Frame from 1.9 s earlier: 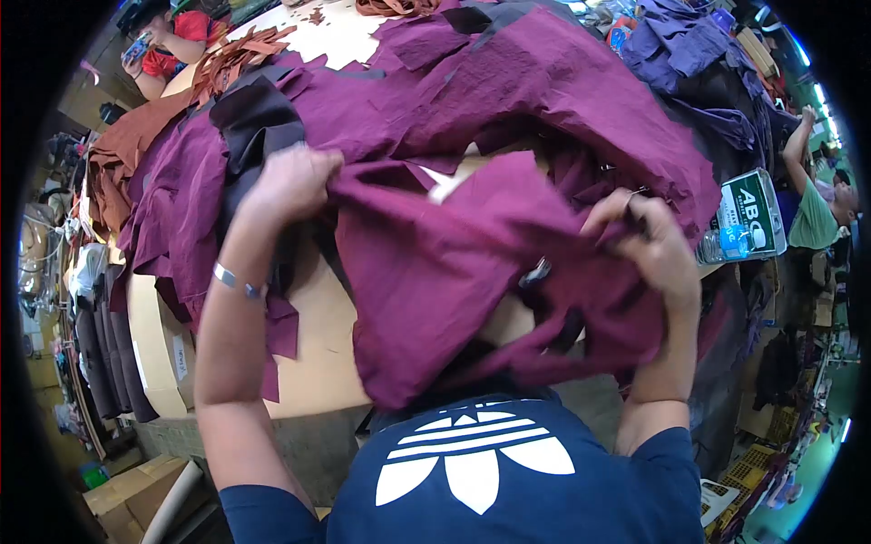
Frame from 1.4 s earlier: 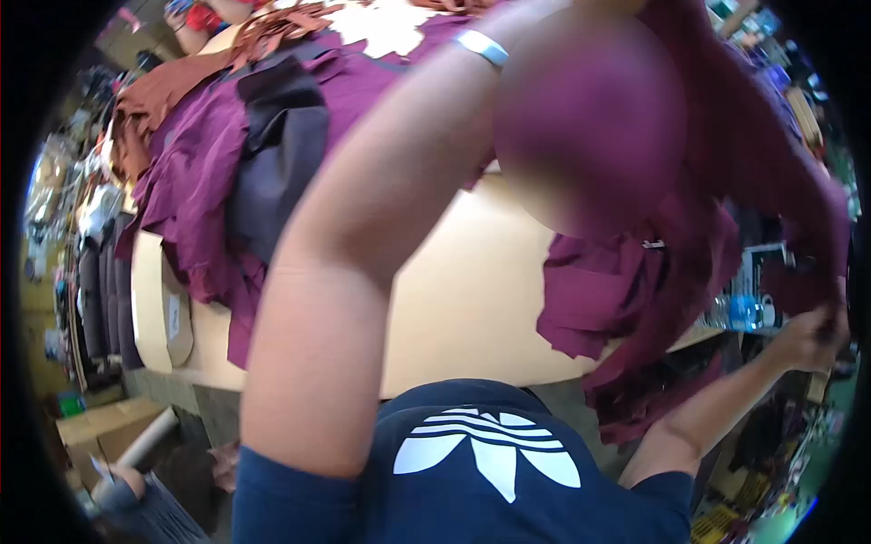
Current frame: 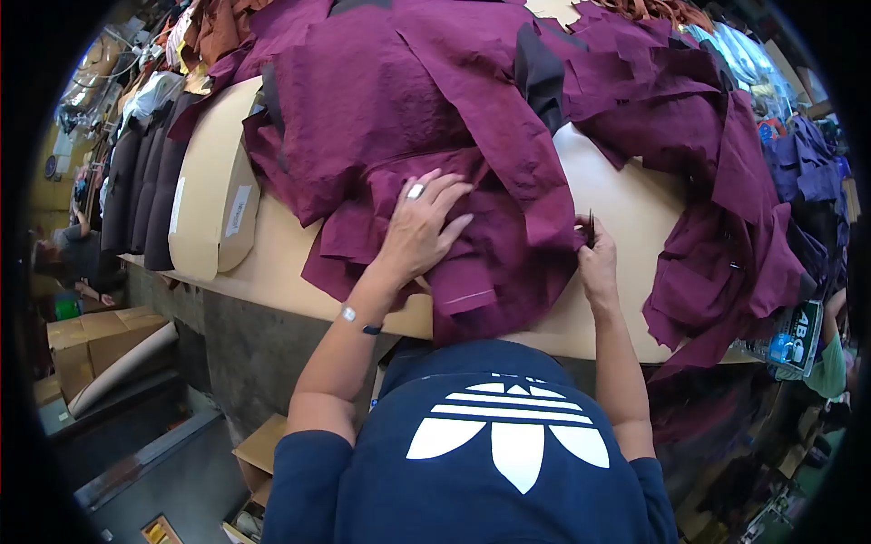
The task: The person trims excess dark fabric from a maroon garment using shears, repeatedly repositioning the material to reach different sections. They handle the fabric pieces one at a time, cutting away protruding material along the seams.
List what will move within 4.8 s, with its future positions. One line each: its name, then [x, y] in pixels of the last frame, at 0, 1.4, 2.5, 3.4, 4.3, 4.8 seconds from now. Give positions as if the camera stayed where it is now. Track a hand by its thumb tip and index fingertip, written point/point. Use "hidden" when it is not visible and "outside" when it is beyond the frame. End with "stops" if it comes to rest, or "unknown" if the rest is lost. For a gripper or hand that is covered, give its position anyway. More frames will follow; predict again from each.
black thread snips: [591, 231] [397, 309] [421, 302] [631, 239] [531, 268] [528, 303]
maroon garment with dark panels: [435, 150] [460, 186] [467, 183] [459, 228] [455, 231] [451, 235]
left hand: [466, 221]/[470, 187] [361, 184]/[389, 168] [421, 245]/[453, 206] [479, 297]/[478, 267] [481, 297]/[475, 302] [483, 308]/[497, 275]
right hand: [574, 245]/[576, 207] [407, 300]/[405, 290] [433, 290]/[424, 279] [604, 227]/[605, 213] [507, 276]/[505, 258] [520, 320]/[518, 264]

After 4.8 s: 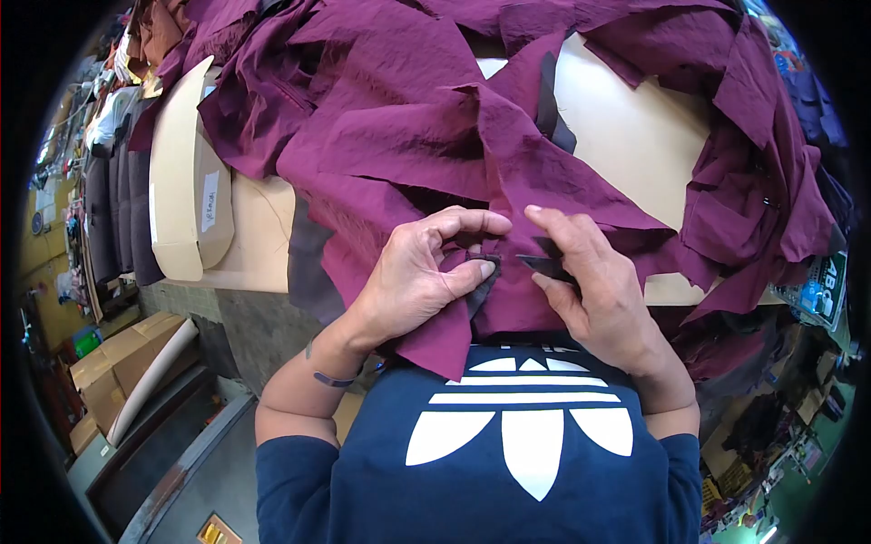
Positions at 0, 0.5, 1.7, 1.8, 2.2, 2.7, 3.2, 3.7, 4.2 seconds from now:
black thread snips: [548, 260] [512, 288] [518, 262] [518, 262] [514, 262] [518, 267] [541, 212] [560, 166] [689, 251]
maroon garment with dark panels: [435, 184] [436, 187] [436, 185] [436, 185] [437, 186] [439, 184] [436, 185] [444, 167] [441, 62]
left hand: [492, 270]/[505, 226] [497, 275]/[512, 223] [500, 281]/[521, 224] [501, 281]/[522, 225] [503, 278]/[525, 226] [505, 277]/[513, 214] [510, 291]/[474, 247] [492, 310]/[514, 299] [152, 104]/[162, 28]
right hand: [540, 280]/[532, 211] [520, 299]/[515, 258] [538, 269]/[536, 237] [538, 269]/[535, 237] [543, 273]/[539, 242] [549, 279]/[539, 248] [523, 245]/[511, 227] [521, 184]/[519, 172] [640, 198]/[638, 143]

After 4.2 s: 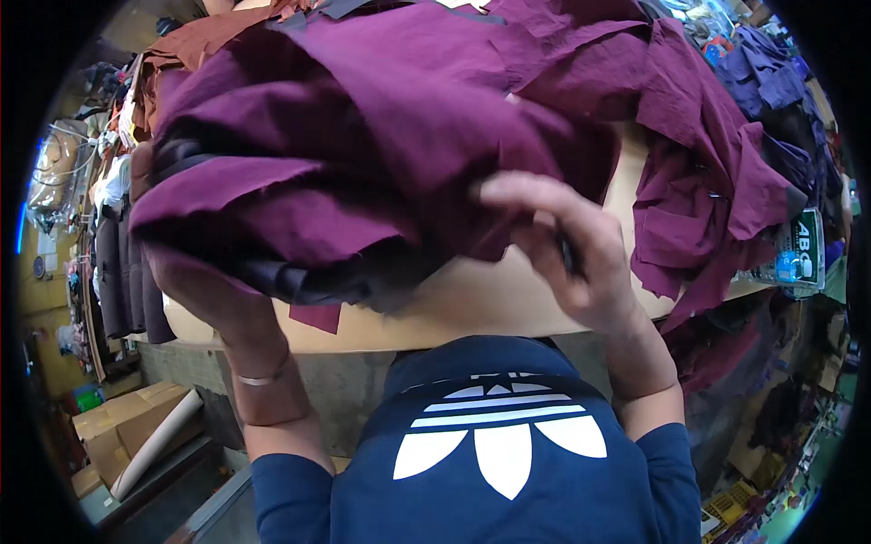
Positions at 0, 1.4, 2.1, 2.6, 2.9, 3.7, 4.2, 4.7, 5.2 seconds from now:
black thread snips: [568, 252] [570, 217] [585, 249] [554, 289] [543, 245] [538, 241] [566, 293] [539, 283] [534, 280]
maroon garment with dark panels: [374, 163] [441, 183] [450, 183] [443, 193] [441, 191] [435, 195] [450, 209] stops
left hand: [201, 192]/[200, 139] [476, 266]/[510, 254] [482, 238]/[492, 189] [490, 273]/[513, 226] [477, 275]/[480, 234] [476, 274]/[495, 247] [509, 286]/[523, 238] [512, 289]/[527, 242] [518, 292]/[530, 246]
right hand: [522, 225]/[500, 188] [545, 218]/[544, 207] [562, 264]/[565, 247] [518, 294]/[512, 263] [517, 242]/[515, 227] [515, 234]/[516, 215] [556, 306]/[558, 250] [560, 302]/[555, 259] [555, 301]/[550, 260]

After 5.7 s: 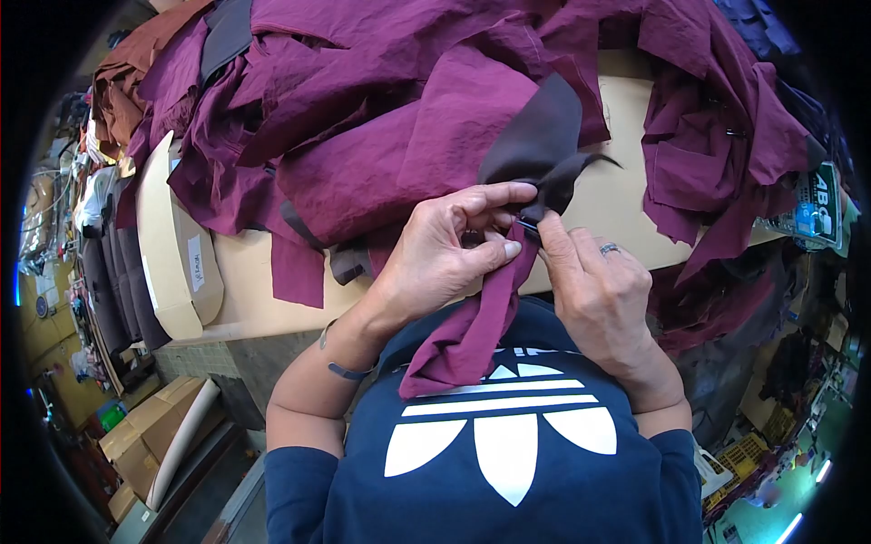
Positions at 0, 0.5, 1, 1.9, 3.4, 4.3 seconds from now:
black thread snips: [529, 227] [597, 198] [541, 316] [635, 77] [552, 101] [510, 129]
maroon garment with dark panels: [429, 156] [418, 164] [453, 174] [425, 178] [399, 140] [410, 176]
left hand: [518, 255]/[528, 196] [519, 253]/[524, 232] [411, 128]/[426, 70] [268, 237]/[284, 226] [351, 240]/[338, 222] [433, 252]/[446, 242]
right hand: [561, 259]/[547, 212] [560, 207]/[571, 171] [544, 321]/[517, 290] [647, 86]/[626, 56] [490, 127]/[489, 111] [510, 141]/[501, 117]

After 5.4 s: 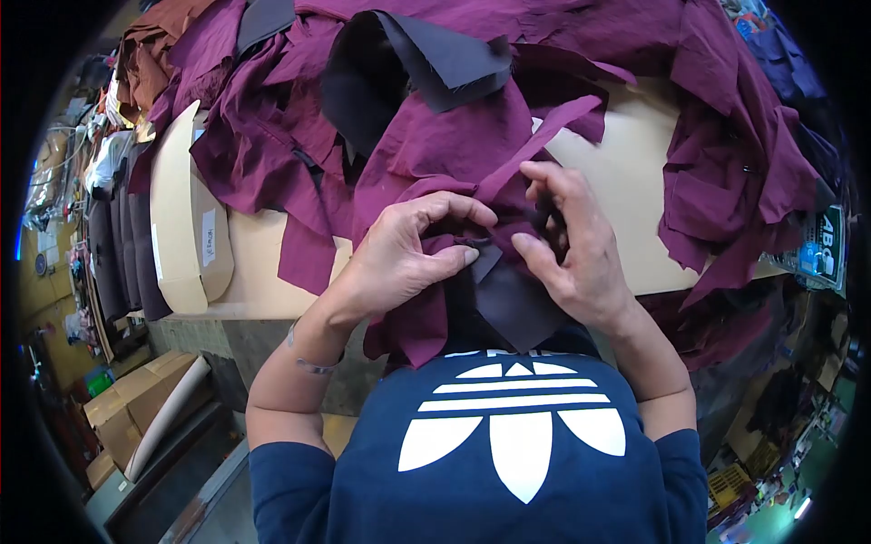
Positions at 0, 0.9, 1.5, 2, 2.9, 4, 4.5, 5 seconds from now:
black thread snips: [550, 220] [513, 270] [500, 233] [502, 235] [496, 236] [501, 246] stops
left hand: [476, 258]/[490, 221] [471, 241]/[488, 203] [475, 246]/[496, 199] [482, 250]/[498, 200] [490, 255]/[505, 205] [491, 268]/[509, 211] [488, 261]/[507, 209] [488, 257]/[508, 211]
right hand: [525, 234]/[529, 171] [506, 275]/[498, 223] [526, 250]/[515, 215] [529, 250]/[519, 217] [520, 251]/[515, 221] [530, 254]/[518, 224] stops

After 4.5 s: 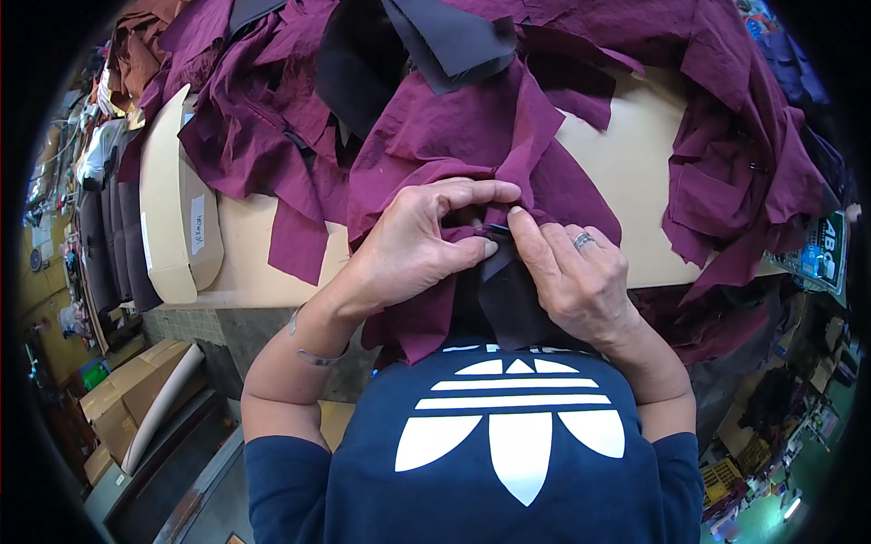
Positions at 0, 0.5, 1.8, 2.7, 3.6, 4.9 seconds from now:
black thread snips: [498, 231] [498, 232] [531, 164] [676, 155] [487, 354] [553, 159]
maroon garment with dark panels: [449, 163] [452, 164] [445, 154] [349, 172] [386, 164] [398, 176]
left hand: [491, 251]/[513, 195] [491, 246]/[513, 198] [463, 264]/[487, 256] [418, 161]/[430, 140] [494, 181]/[503, 134] [487, 211]/[506, 175]
right hand: [534, 244]/[521, 210] [531, 246]/[519, 211] [494, 180]/[488, 182] [635, 131]/[622, 121] [518, 335]/[481, 310] [525, 166]/[532, 138]

